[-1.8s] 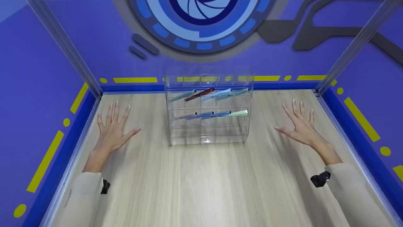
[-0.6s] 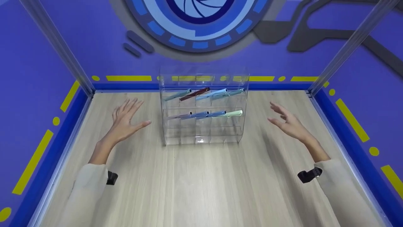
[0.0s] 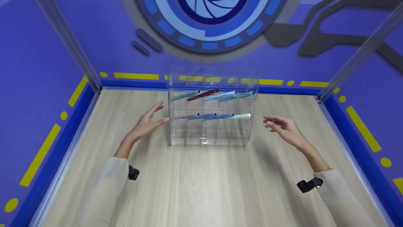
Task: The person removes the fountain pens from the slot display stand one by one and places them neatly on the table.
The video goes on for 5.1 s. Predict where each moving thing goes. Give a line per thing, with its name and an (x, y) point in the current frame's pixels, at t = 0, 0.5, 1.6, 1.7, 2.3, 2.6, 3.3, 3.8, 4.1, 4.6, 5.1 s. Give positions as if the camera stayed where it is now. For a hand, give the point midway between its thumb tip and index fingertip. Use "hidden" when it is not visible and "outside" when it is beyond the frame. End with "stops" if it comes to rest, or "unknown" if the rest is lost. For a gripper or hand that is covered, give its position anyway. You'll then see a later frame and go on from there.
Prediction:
pale green fountain pen: (237, 117) (237, 117) (237, 117) (237, 117) (237, 117) (240, 116) (247, 114) (252, 119) (254, 123) (261, 128) (263, 133)
right hand: (268, 123) (255, 120) (240, 119) (239, 119) (239, 119) (243, 118) (253, 112) (259, 112) (260, 115) (264, 119) (266, 126)

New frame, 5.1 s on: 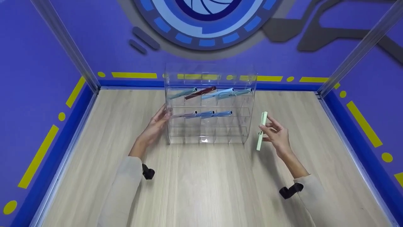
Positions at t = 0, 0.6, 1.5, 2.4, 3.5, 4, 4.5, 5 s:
pale green fountain pen: (262, 131) (258, 140) (256, 150) stops
right hand: (265, 123) (260, 133) (256, 143) (255, 145) (249, 130) (241, 123) (233, 119) (225, 116)

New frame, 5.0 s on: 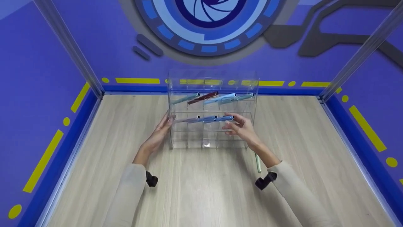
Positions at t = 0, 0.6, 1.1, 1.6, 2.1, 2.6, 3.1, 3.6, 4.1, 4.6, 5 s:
blue fountain pen: (222, 119) (222, 119) (227, 119) (231, 119) (240, 117) (247, 126) (249, 130) (253, 135) (254, 142) (261, 147) (264, 150)
right hand: (228, 121) (229, 121) (234, 120) (240, 119) (250, 117) (255, 119) (256, 122) (257, 128) (257, 133) (264, 138) (265, 143)

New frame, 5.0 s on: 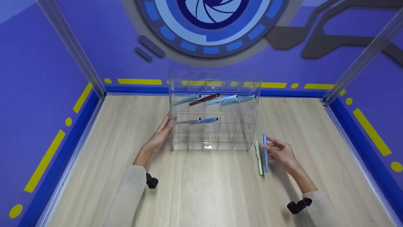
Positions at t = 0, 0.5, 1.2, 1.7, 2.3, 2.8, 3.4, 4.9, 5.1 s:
right hand: (267, 145) (267, 148) (268, 151) (267, 151) (269, 150) (263, 144) (237, 135) (211, 123) (212, 123)

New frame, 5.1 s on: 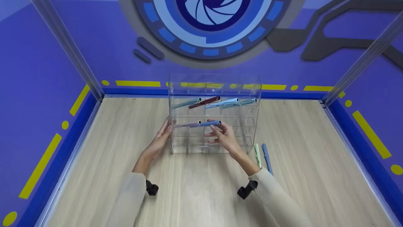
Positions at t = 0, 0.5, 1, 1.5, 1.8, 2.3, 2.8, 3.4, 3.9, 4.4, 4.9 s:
blue fountain pen: (206, 124) (209, 124) (214, 124) (221, 122) (227, 122) (232, 127) (239, 131) (240, 136) (246, 139) (255, 143) (266, 149)
right hand: (212, 126) (216, 125) (221, 125) (228, 124) (234, 123) (240, 124) (244, 127) (244, 131) (249, 133) (258, 137) (269, 142)

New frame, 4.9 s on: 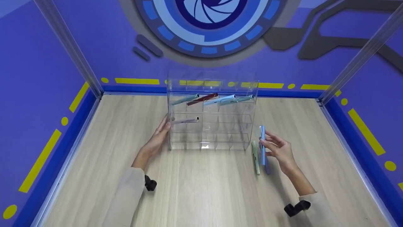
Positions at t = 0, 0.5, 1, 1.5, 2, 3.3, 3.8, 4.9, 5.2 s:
blue fountain pen: (263, 145) (271, 148) (273, 154) stops
right hand: (266, 139) (273, 142) (274, 148) (273, 151) (274, 151) (271, 144) (236, 139) (192, 124) (193, 122)

